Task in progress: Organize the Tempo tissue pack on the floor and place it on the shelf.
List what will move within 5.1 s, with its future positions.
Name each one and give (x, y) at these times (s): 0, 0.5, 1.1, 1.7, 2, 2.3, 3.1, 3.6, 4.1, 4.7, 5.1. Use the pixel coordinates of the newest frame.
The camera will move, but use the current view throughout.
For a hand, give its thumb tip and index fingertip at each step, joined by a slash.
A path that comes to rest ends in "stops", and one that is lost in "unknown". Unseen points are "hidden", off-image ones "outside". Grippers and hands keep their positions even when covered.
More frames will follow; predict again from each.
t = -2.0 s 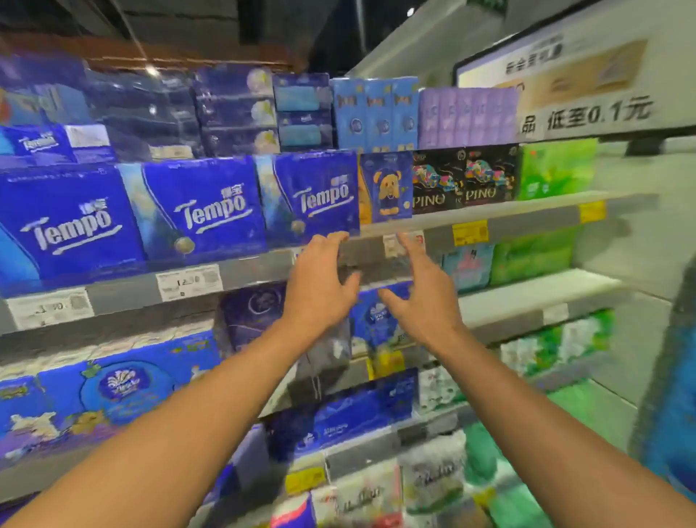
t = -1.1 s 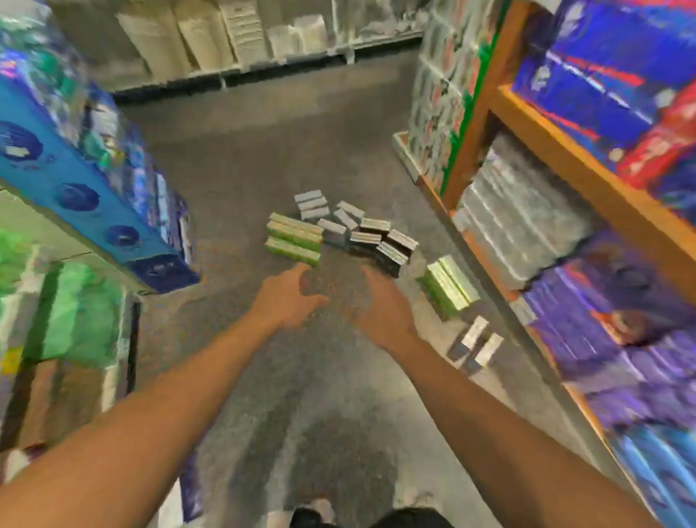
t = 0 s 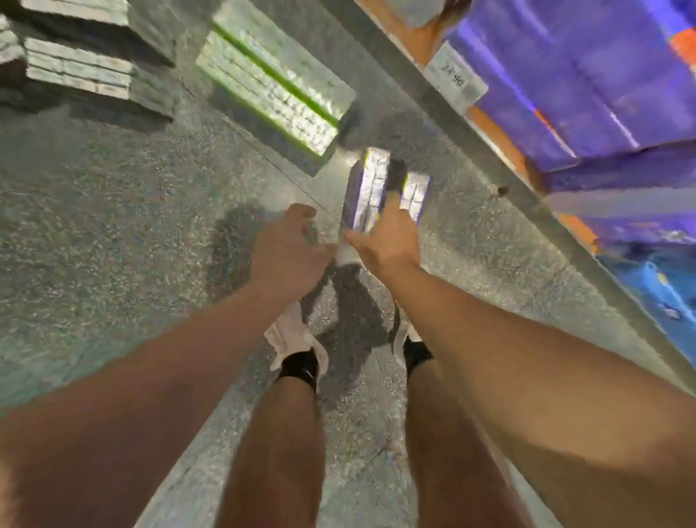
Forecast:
blue and yellow Tempo bear tissue pack: (368, 191) (352, 205) hidden hidden hidden hidden hidden hidden hidden hidden hidden
left hand: (336, 242)/(315, 214) (284, 234)/(282, 205) unknown
right hand: (348, 230)/(385, 205) (349, 207)/(376, 190) unknown

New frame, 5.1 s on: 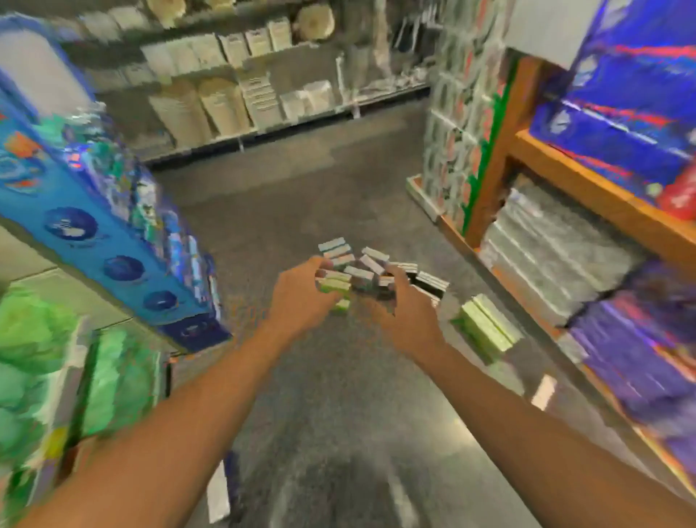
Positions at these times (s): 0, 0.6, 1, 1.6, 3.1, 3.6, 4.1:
blue and yellow Tempo bear tissue pack: (543, 393) (543, 393) (543, 393) (535, 378) hidden hidden hidden
left hand: (342, 298)/(333, 271) (611, 367)/(601, 348) (536, 375)/(535, 363) (527, 362)/(522, 351) unknown
right hand: (360, 300)/(382, 266) (620, 380)/(644, 374) (555, 388)/(577, 397) (542, 382)/(550, 385) outside unknown

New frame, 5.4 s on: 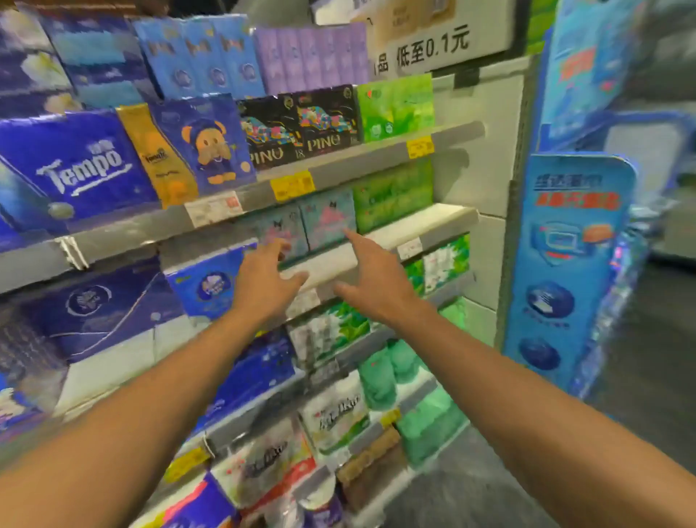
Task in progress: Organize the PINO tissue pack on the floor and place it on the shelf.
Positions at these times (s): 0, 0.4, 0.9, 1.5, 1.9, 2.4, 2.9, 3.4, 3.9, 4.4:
black PINO tissue pack: outside outside outside outside outside outside outside outside (535, 145) (349, 78)
left hand: (309, 274)/(291, 251) outside unknown
right hand: (331, 282)/(349, 227) outside unknown

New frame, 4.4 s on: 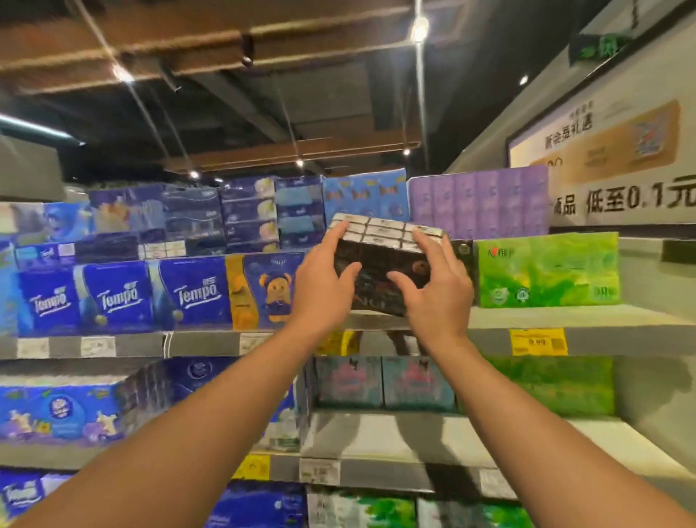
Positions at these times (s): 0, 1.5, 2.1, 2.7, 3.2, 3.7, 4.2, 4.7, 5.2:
black PINO tissue pack: (383, 265) (351, 279) stops
left hand: (354, 260)/(343, 219) (413, 468)/(422, 447) unknown
right hand: (392, 272)/(416, 234) (421, 506)/(458, 462) unknown

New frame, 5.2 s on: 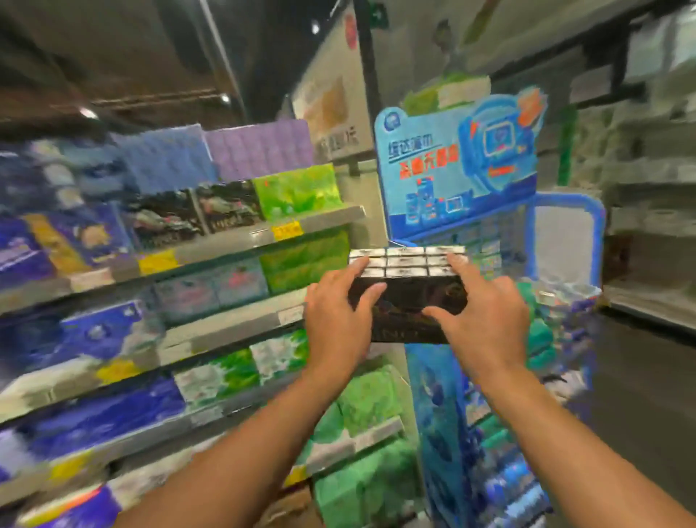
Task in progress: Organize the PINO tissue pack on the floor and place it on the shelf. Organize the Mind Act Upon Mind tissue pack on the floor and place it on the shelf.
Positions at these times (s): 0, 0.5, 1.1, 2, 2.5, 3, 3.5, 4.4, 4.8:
black PINO tissue pack: (408, 294) (249, 201) (237, 201) (228, 206) (228, 206) hidden hidden hidden hidden
left hand: (381, 285)/(368, 261) (237, 205)/(220, 178) (228, 205)/(216, 185) (233, 218)/(228, 213) (346, 346)/(345, 331) unknown
right hand: (424, 321)/(452, 264) (263, 214)/(277, 178) (243, 195)/(251, 174) (256, 211)/(259, 186) (349, 349)/(367, 325) unknown

